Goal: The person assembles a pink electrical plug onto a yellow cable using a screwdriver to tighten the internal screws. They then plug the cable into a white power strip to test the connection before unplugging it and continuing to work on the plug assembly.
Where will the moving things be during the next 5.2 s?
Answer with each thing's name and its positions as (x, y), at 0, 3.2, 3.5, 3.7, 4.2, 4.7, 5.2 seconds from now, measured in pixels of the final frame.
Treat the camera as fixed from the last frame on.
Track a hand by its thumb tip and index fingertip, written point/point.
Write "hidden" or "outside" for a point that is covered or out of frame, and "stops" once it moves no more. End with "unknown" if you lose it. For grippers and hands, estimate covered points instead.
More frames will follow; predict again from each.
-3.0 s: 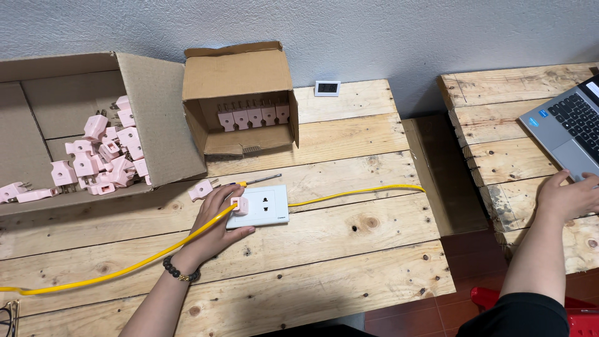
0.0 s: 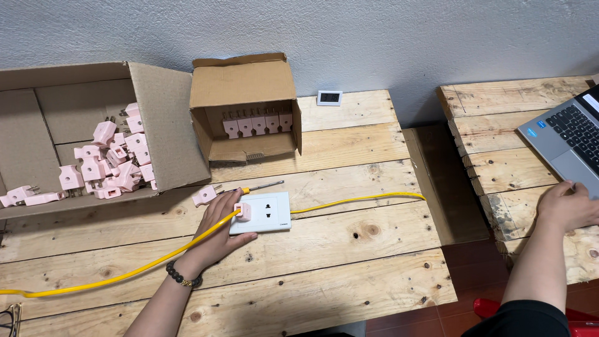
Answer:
right hand: (577, 167)/(587, 170) (567, 166)/(590, 171) (568, 166)/(582, 173) (560, 164)/(585, 168) (569, 165)/(580, 173) (571, 166)/(588, 172) (575, 168)/(585, 177)

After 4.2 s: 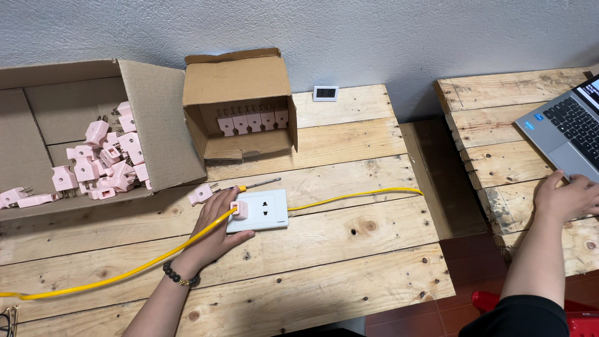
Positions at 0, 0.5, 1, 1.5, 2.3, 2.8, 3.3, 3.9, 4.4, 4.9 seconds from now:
right hand: (566, 158)/(577, 166) (568, 158)/(586, 164) (572, 160)/(582, 169) (560, 159)/(584, 163) (561, 157)/(584, 161) (568, 160)/(579, 164) (577, 161)/(581, 169) (560, 157)/(571, 157) (574, 162)/(592, 171) (566, 160)/(593, 164)

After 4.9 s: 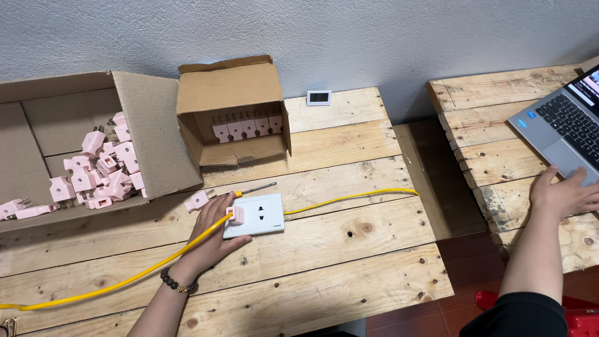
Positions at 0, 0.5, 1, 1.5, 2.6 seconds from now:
right hand: (558, 156)/(585, 159) (556, 154)/(575, 157) (561, 155)/(580, 161) (563, 153)/(581, 159) (562, 167)/outside

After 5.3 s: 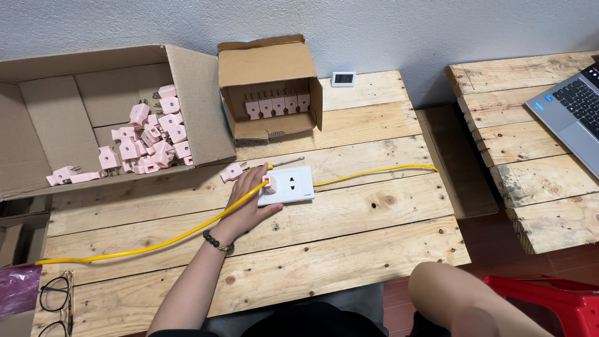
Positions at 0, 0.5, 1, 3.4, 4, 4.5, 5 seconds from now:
left hand: (281, 206)/(269, 167) (281, 206)/(265, 164) (281, 206)/(268, 167) (282, 205)/(269, 167) (282, 206)/(271, 171) (282, 207)/(271, 171) (272, 181)/(275, 168)

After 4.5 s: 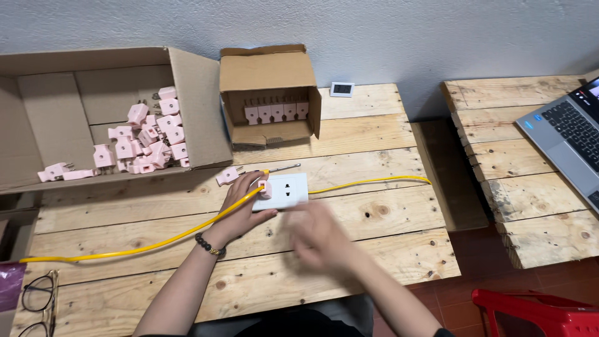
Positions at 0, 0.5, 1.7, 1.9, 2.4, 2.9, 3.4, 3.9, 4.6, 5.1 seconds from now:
pink plug with yellow cable: (265, 190) (265, 186) (289, 183) stops
left hand: (275, 213)/(266, 176) (266, 186)/(269, 174) (280, 206)/(267, 169) stops
right hand: (291, 251)/(289, 231) (288, 214)/(297, 173) (292, 210)/(296, 170) (292, 208)/(295, 169) (291, 206)/(293, 168) (292, 206)/(294, 162) (292, 205)/(300, 152) (292, 204)/(295, 159) (292, 203)/(293, 165) (292, 203)/(292, 165)

